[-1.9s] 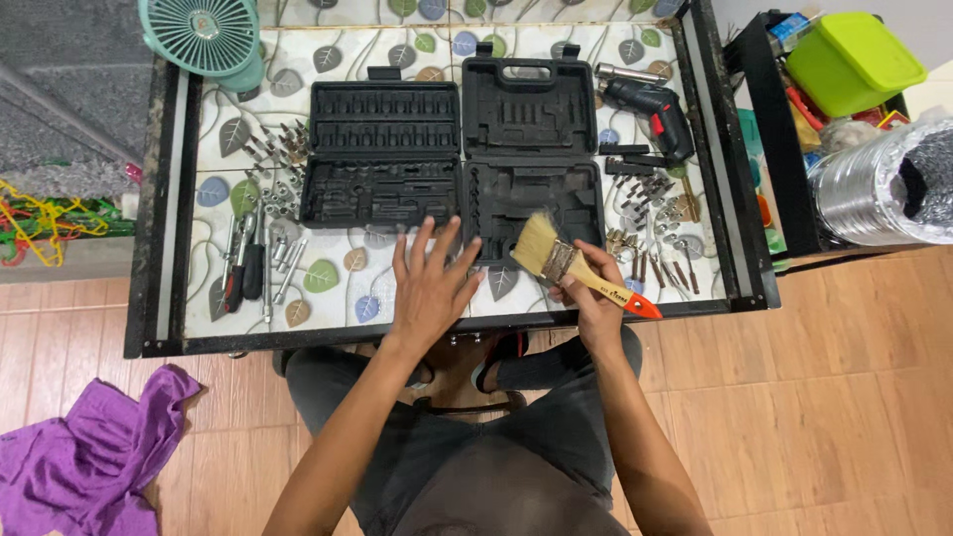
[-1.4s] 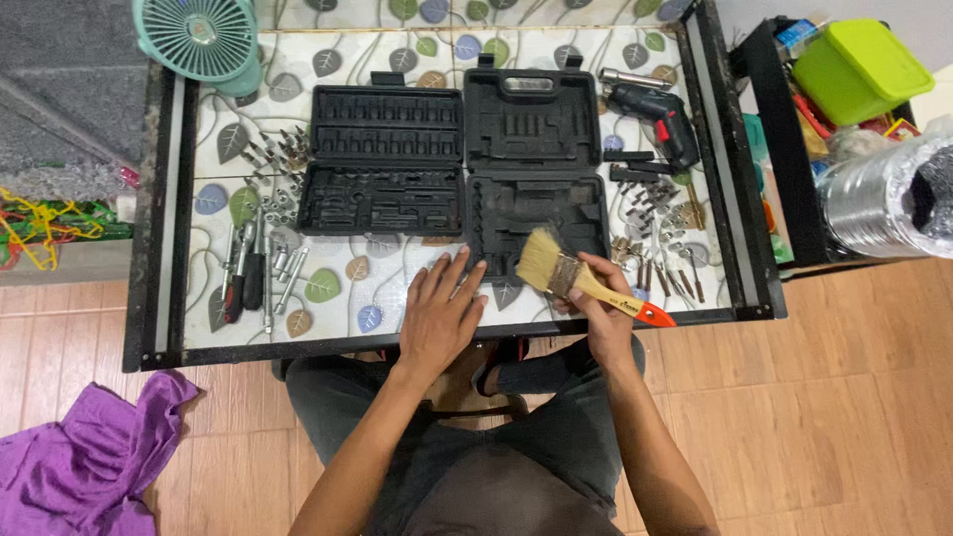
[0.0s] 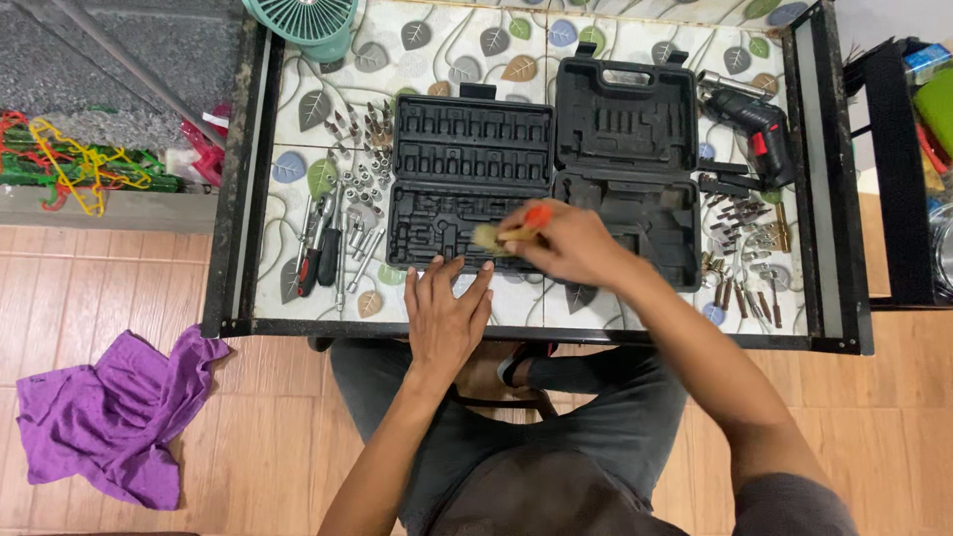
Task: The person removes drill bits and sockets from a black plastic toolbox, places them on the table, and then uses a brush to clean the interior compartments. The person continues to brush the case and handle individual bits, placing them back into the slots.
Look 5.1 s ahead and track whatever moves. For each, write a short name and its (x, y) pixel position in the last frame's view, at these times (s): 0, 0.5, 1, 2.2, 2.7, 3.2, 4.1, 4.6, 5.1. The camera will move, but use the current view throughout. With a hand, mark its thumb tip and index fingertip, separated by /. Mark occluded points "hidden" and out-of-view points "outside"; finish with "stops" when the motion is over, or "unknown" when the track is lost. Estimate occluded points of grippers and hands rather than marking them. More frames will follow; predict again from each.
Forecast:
wooden paintbrush with orange tip: (511, 231) (564, 197) (588, 181) (509, 195) (516, 204) (493, 192) (443, 201) (465, 186) (480, 177)
right hand: (517, 236)/(510, 221) (544, 216)/(549, 208) (563, 196)/(568, 189) (484, 226)/(484, 212) (499, 223)/(499, 216) (479, 204)/(479, 194) (438, 214)/(457, 204) (447, 203)/(452, 195) (458, 191)/(456, 180)

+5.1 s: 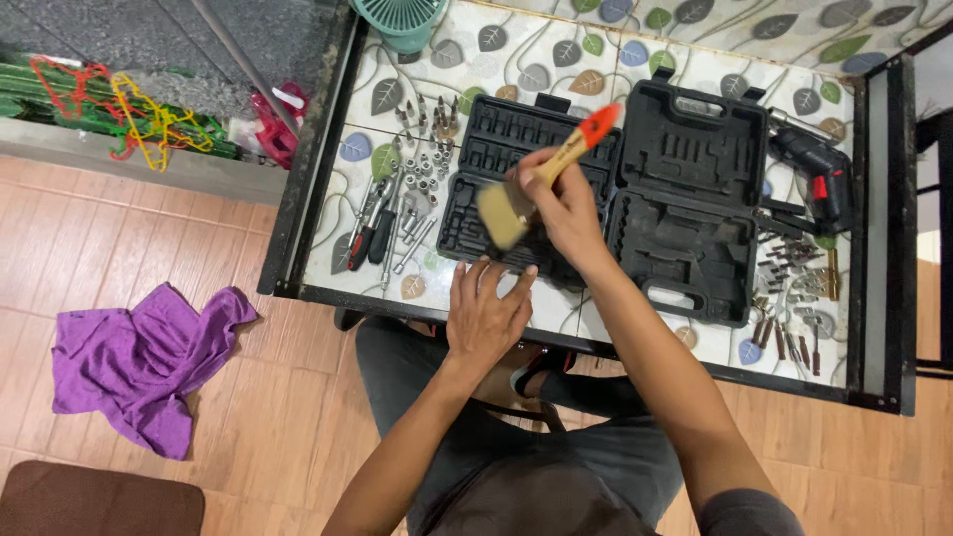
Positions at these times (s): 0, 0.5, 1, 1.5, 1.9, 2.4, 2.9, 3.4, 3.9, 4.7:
wooden paintbrush with orange tip: (545, 174) (473, 209) (503, 159) (511, 175) (504, 184) (524, 179) (619, 143) (529, 146) (518, 114) (498, 72)
left hand: (525, 299)/(530, 271) (531, 294)/(528, 277) (531, 292)/(531, 265) (529, 289)/(532, 266) (531, 293)/(534, 267) (532, 294)/(533, 268) (534, 300)/(529, 276) (540, 285)/(515, 235) (538, 285)/(511, 239) (538, 278)/(510, 236)
right hand: (521, 184)/(520, 173) (460, 207)/(463, 196) (472, 159)/(482, 171) (497, 165)/(495, 167) (487, 171)/(484, 177) (520, 170)/(515, 171) (596, 136)/(593, 136) (521, 155)/(518, 137) (510, 128)/(508, 115) (495, 91)/(489, 69)

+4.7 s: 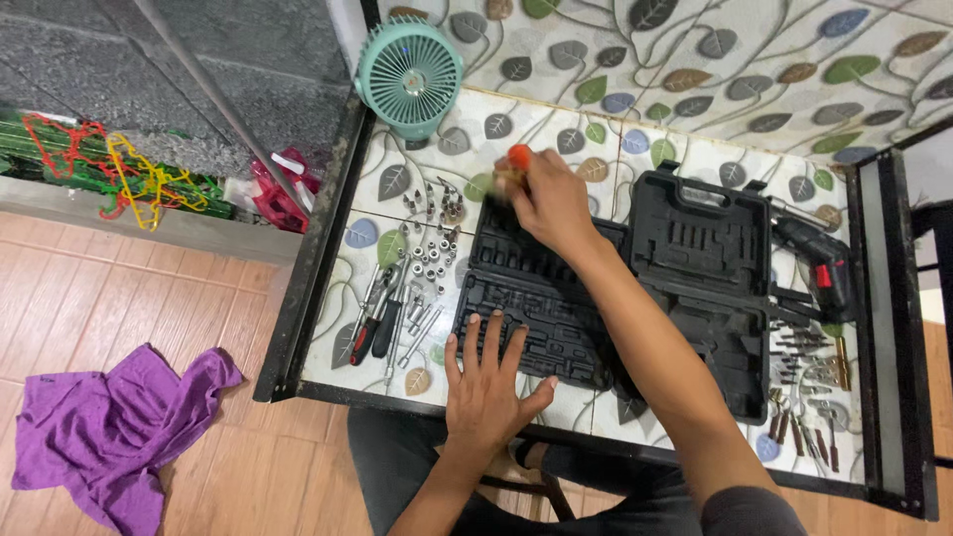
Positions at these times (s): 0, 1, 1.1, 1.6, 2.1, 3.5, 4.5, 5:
wooden paintbrush with orange tip: (511, 173) (584, 205) (621, 190) (623, 205) (615, 252) (591, 309) (560, 305) (610, 326)
left hand: (550, 379)/(521, 333) (549, 380)/(519, 329) (548, 381)/(519, 330) (545, 382)/(515, 332) (547, 380)/(515, 331) (546, 382)/(512, 331) (552, 387)/(485, 316) (554, 392)/(496, 319)
right hand: (508, 190)/(502, 170) (589, 217)/(589, 199) (608, 205)/(606, 196) (620, 216)/(623, 201) (608, 248)/(617, 234) (580, 315)/(588, 304) (540, 315)/(543, 309) (581, 336)/(581, 329)

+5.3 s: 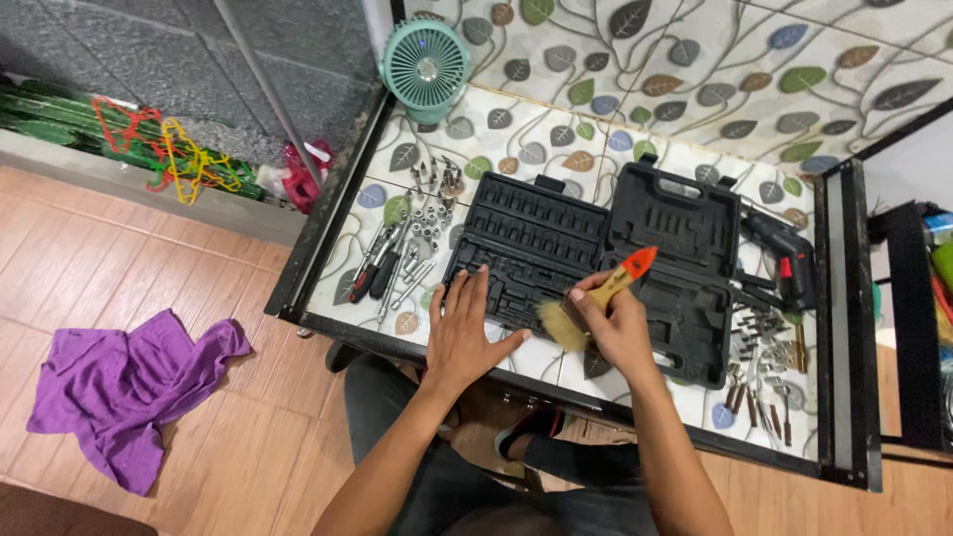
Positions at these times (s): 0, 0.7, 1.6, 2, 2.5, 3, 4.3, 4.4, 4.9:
wooden paintbrush with orange tip: (596, 299) (580, 329) (632, 291) (648, 289) (622, 294) (640, 311) (564, 304) stops
small metal socket bit: hidden hidden (490, 249) (518, 279) (532, 294) (533, 278) hidden hidden (485, 181)
left hand: (526, 335)/(480, 268) (476, 306)/(475, 293) (486, 250)/(493, 233) (515, 285)/(527, 266) (532, 307)/(536, 285) (528, 295)/(528, 269) (490, 184)/(485, 181) (483, 186)/(483, 184) (482, 196)/(480, 190)
right hand: (578, 296)/(579, 294) (545, 333)/(560, 308) (599, 291)/(611, 268) (598, 284)/(615, 260) (583, 296)/(600, 273) (595, 305)/(612, 285) (543, 298)/(554, 285) stops

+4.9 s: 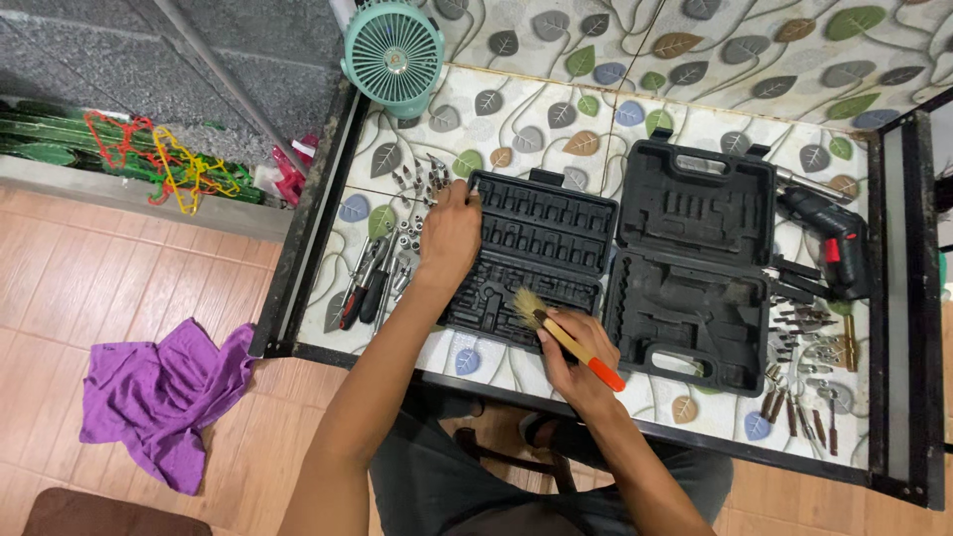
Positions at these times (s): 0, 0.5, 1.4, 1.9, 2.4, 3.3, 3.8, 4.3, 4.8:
wooden paintbrush with orange tip: (564, 337) (563, 336) (564, 340) (574, 340) (620, 314) (638, 306) (613, 313) (608, 293) (578, 301)
small metal socket bit: hidden hidden (393, 171) (424, 233) (516, 291) (517, 301) (507, 298) (513, 273) (494, 183)
left hand: (471, 209)/(469, 203) (470, 229)/(468, 211) (388, 182)/(390, 168) (418, 239)/(419, 218) (515, 305)/(518, 278) (511, 312)/(513, 290) (518, 304)/(516, 284) (506, 285)/(505, 270) (492, 190)/(491, 176)
right hand: (541, 328)/(553, 315) (537, 327)/(549, 313) (536, 329)/(549, 313) (545, 330)/(558, 315) (578, 316)/(592, 286) (591, 304)/(607, 282) (576, 312)/(589, 286) (573, 296)/(586, 275) (556, 301)/(567, 285)

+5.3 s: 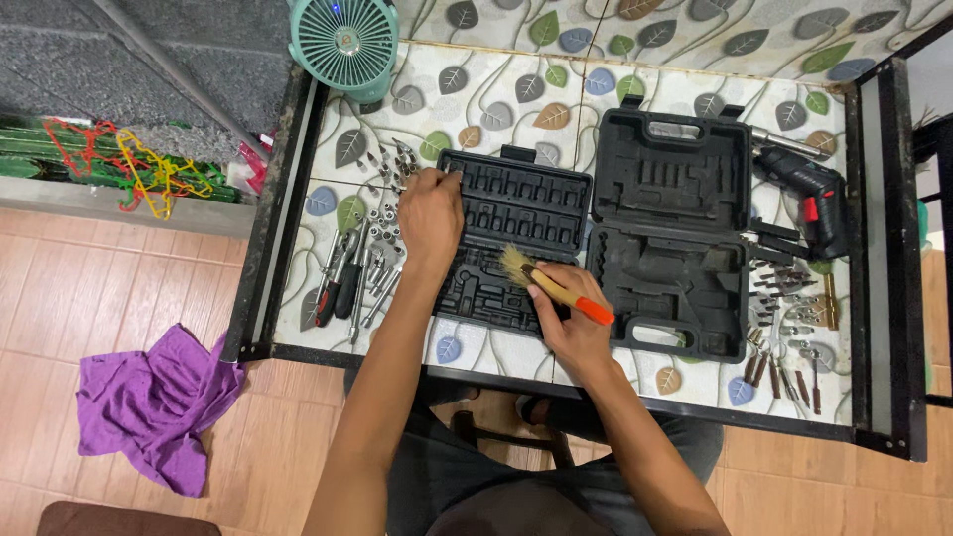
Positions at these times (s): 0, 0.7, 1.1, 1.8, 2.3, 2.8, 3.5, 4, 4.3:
wooden paintbrush with orange tip: (554, 287) (557, 288) (555, 289) (565, 286) (565, 283) (595, 268) (638, 253) (588, 263) (562, 266)
small metal socket bit: hidden hidden (354, 168) (354, 168) (352, 163) (461, 247) (492, 262) (488, 259) (463, 258)
left hand: (455, 188)/(457, 173) (461, 202)/(452, 182) (474, 236)/(464, 211) (333, 174)/(331, 158) (356, 164)/(352, 151) (462, 260)/(458, 234) (485, 274)/(486, 254) (481, 272)/(485, 254) (463, 261)/(470, 245)
right hand: (532, 287)/(542, 268) (531, 287)/(539, 270) (530, 291)/(537, 273) (532, 289)/(545, 269) (530, 288)/(543, 267) (549, 276)/(561, 251) (587, 252)/(607, 228) (545, 262)/(560, 240) (526, 270)/(542, 246)

